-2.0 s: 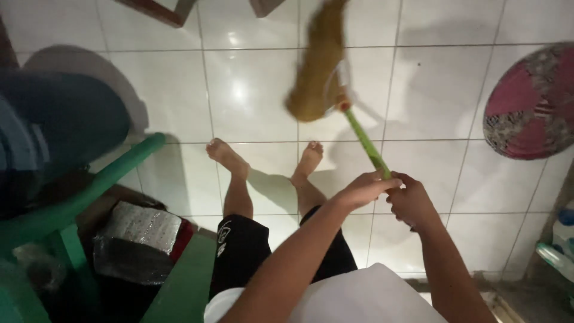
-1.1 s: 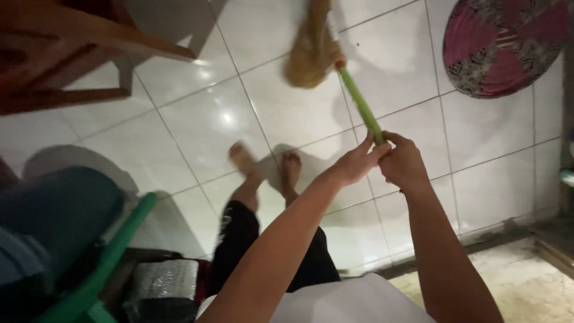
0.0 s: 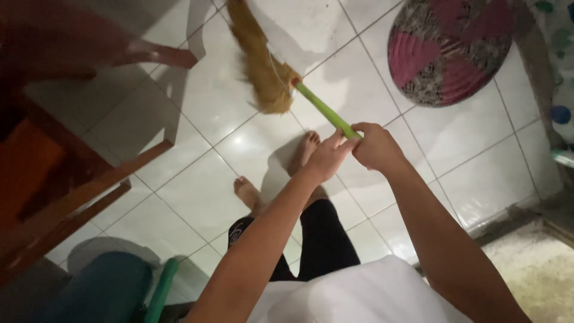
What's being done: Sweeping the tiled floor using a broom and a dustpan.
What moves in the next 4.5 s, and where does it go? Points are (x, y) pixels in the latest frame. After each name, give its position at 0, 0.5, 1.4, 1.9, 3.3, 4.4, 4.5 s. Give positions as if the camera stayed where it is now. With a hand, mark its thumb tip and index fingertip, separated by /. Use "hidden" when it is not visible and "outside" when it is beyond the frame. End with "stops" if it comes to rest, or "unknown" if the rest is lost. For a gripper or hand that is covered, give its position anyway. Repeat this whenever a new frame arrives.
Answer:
grass broom with green handle: (297, 83) (362, 57) (288, 10) (353, 6) outside outside outside
left hand: (356, 141)/(351, 131) (401, 187)/(404, 191) (245, 81)/(239, 95) (318, 120)/(317, 129) outside outside outside
right hand: (354, 144)/(352, 131) (412, 209)/(407, 206) (242, 83)/(230, 89) (320, 116)/(307, 124) outside outside outside

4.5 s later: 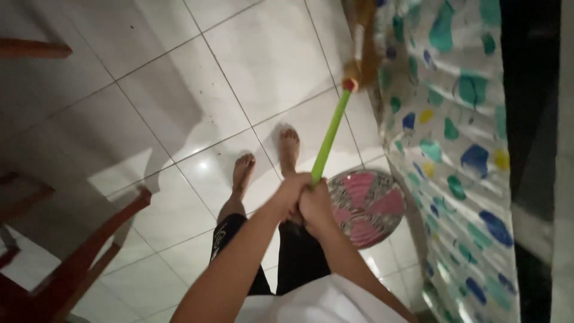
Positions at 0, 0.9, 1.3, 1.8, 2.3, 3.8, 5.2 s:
grass broom with green handle: (348, 87) (356, 119) (313, 118) (349, 173) (332, 140) (281, 60) (157, 44)
left hand: (311, 176)/(317, 183) (328, 185)/(329, 190) (318, 237)/(318, 232) (311, 230)/(309, 234) (310, 265)/(312, 246) (304, 165)/(299, 158) (237, 178)/(229, 155)
right hand: (303, 184)/(298, 182) (311, 185)/(308, 187) (314, 242)/(309, 235) (304, 228)/(300, 229) (301, 272)/(303, 255) (290, 174)/(288, 176) (227, 182)/(229, 177)

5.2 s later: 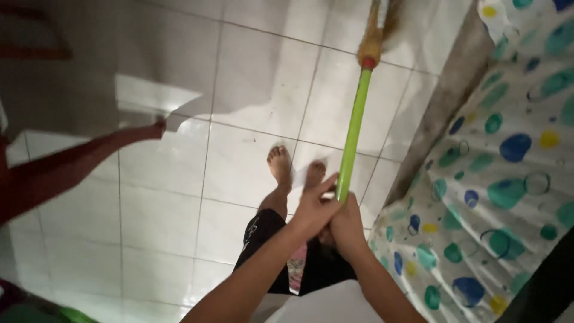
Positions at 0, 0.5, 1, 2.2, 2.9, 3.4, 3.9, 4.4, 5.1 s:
grass broom with green handle: (368, 65) (227, 193) (259, 232) (308, 159) (325, 154) (352, 81) (185, 198) (214, 126) (82, 96)
left hand: (341, 200)/(337, 174) (319, 254)/(300, 234) (314, 245)/(317, 239) (396, 198)/(390, 187) (421, 184)/(407, 179) (462, 171)/(438, 144) (264, 208)/(264, 208) (271, 161)/(279, 157) (159, 109)/(161, 122)
right hand: (333, 197)/(330, 192) (333, 262)/(334, 258) (315, 247)/(322, 254) (402, 196)/(408, 202) (426, 186)/(432, 191) (455, 169)/(465, 178) (276, 209)/(286, 216) (303, 153)/(310, 168) (168, 117)/(175, 123)

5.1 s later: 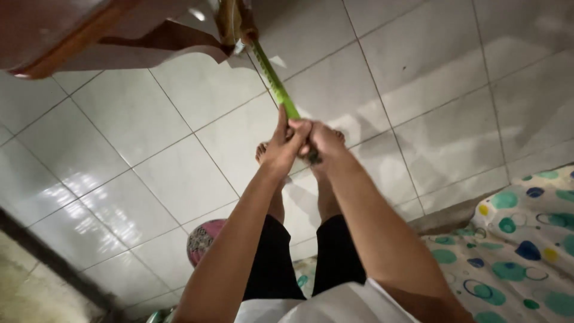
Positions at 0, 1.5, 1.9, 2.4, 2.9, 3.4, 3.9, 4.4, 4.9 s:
grass broom with green handle: (252, 39) (280, 13) (330, 107) (271, 15) (360, 127) (273, 138) (341, 162) (233, 208) (276, 191)
left hand: (309, 126)/(280, 113) (340, 126)/(322, 98) (360, 250)/(349, 215) (318, 116)/(302, 94) (395, 239)/(376, 203) (342, 230)/(331, 218) (413, 259)/(396, 238) (302, 281)/(301, 265) (346, 240)/(346, 226)
right hand: (297, 124)/(297, 133) (330, 115)/(330, 126) (351, 234)/(349, 231) (314, 121)/(309, 127) (377, 251)/(377, 250) (341, 235)/(344, 232) (406, 260)/(406, 253) (317, 300)/(320, 290) (347, 246)/(350, 245)

